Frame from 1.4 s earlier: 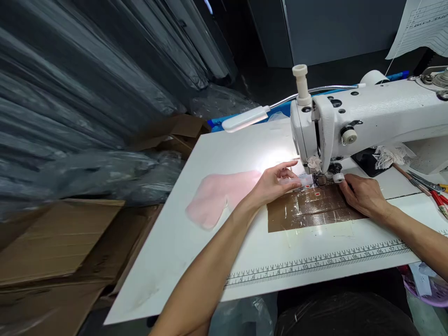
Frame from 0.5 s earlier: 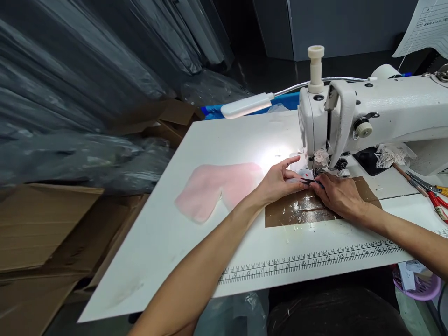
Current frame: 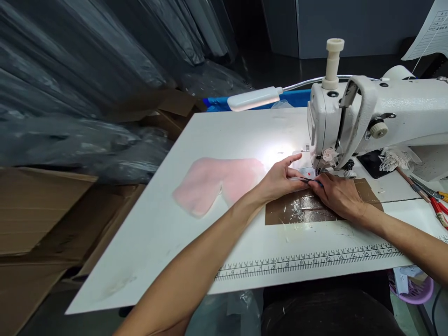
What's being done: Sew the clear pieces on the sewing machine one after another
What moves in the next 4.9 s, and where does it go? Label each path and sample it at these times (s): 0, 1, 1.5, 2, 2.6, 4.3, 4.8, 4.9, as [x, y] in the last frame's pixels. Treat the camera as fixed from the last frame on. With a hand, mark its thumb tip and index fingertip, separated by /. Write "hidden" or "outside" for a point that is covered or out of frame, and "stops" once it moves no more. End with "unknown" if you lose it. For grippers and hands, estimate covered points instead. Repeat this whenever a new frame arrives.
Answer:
blue thread snips: [311, 181] [312, 181] hidden hidden [374, 184] stops
sheer pale pink fabric piece: [306, 174] [306, 173] [290, 181] [297, 139] [292, 123] hidden hidden hidden
sheer pale pink fabric piece: hidden hidden hidden hidden hidden [233, 186] [289, 214] [297, 207]
left hand: [312, 186]/[303, 157] [312, 186]/[303, 156] [293, 167]/[289, 163] [303, 144]/[303, 142] [263, 161]/[265, 156] [221, 172]/[218, 170] [278, 208]/[281, 202] [278, 196]/[279, 184]
right hand: [309, 182]/[316, 182] [309, 179]/[317, 184] [351, 182]/[353, 190] [360, 180]/[357, 190] [371, 179]/[368, 173] [287, 256]/[257, 248] [304, 250]/[295, 238] [313, 230]/[307, 218]

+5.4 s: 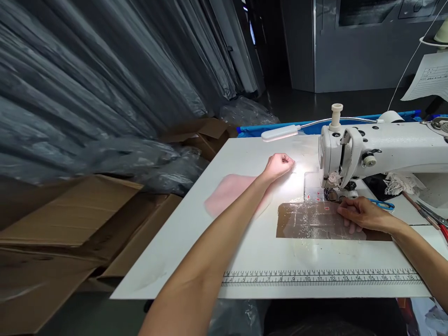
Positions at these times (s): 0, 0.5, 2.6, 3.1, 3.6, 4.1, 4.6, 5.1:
sheer pale pink fabric piece: [326, 221] [324, 221] [326, 214] [322, 215] [310, 223] [313, 216] stops
left hand: [293, 164]/[292, 165] [298, 162]/[291, 157] [311, 209]/[314, 202] [316, 188]/[319, 192] [299, 207]/[299, 198] [307, 211]/[296, 191] [309, 211]/[297, 193] [311, 214]/[297, 194]
right hand: [329, 211]/[340, 218] [331, 209]/[339, 217] [337, 208]/[343, 205] [341, 209]/[347, 208] [299, 206]/[302, 203] [329, 210]/[320, 205] [335, 212]/[321, 210] [336, 212]/[323, 210]

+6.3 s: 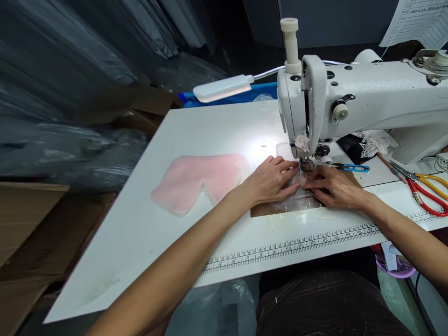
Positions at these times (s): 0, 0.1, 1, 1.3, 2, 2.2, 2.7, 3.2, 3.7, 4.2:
sheer pale pink fabric piece: [294, 193] [295, 193] [295, 193] [297, 192] [299, 192] [299, 192] [299, 190] [297, 184] [295, 176] [300, 182]
left hand: [297, 183]/[300, 172] [297, 182]/[300, 170] [297, 182]/[302, 169] [298, 182]/[302, 170] [299, 183]/[301, 182] [297, 188]/[303, 183] [298, 189]/[301, 180] [299, 184]/[299, 172] [299, 176]/[296, 164] [299, 189]/[301, 186]
right hand: [312, 189]/[300, 190] [311, 187]/[300, 187] [312, 188]/[299, 185] [311, 187]/[300, 185] [314, 187]/[303, 186] [313, 188]/[302, 186] [311, 185]/[301, 183] [311, 185]/[300, 183] [313, 182]/[301, 176] [317, 175]/[307, 174]

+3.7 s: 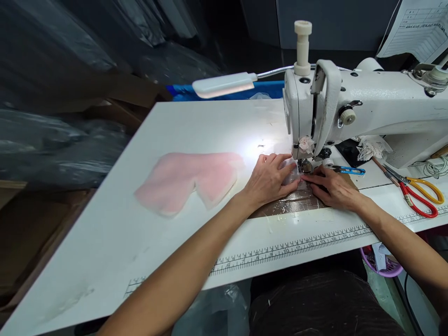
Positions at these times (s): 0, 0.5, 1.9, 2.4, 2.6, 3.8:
sheer pale pink fabric piece: [293, 177] [299, 183] [297, 177] [296, 174] [295, 173] [289, 166]
left hand: [297, 177]/[295, 165] [298, 190]/[300, 188] [297, 191]/[299, 192] [293, 190]/[300, 187] [293, 188]/[299, 183] [293, 185]/[297, 173]
right hand: [312, 184]/[299, 178] [315, 177]/[305, 175] [311, 185]/[298, 181] [309, 183]/[298, 178] [309, 185]/[299, 179] [315, 158]/[323, 174]

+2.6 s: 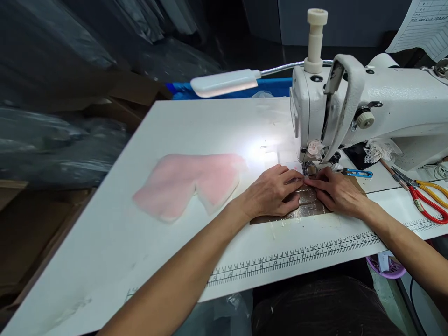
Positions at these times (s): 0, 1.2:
sheer pale pink fabric piece: [300, 175] [294, 169]
left hand: [298, 192]/[304, 186] [298, 188]/[302, 175]
right hand: [315, 189]/[304, 182] [321, 161]/[329, 177]

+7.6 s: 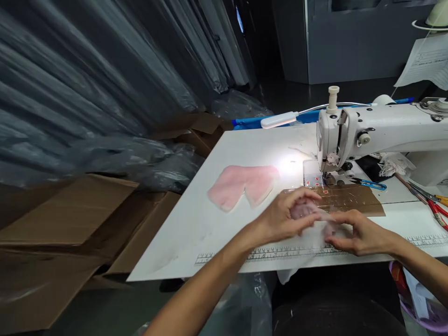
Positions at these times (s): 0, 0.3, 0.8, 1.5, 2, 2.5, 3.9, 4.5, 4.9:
sheer pale pink fabric piece: [311, 229] [324, 197] [319, 197] [314, 199] [315, 200] stops
left hand: [319, 217]/[320, 204] [306, 189]/[306, 181] [308, 180]/[305, 188] [311, 196]/[303, 182] [313, 197]/[305, 184] [311, 197]/[303, 183] [320, 188]/[321, 186] [319, 192]/[324, 184] [319, 192]/[323, 183]
right hand: [325, 239]/[310, 218] [338, 199]/[338, 195] [327, 197]/[328, 195] [326, 197]/[317, 191] [329, 198]/[320, 193] [335, 190]/[324, 187] [333, 198]/[323, 195] stops

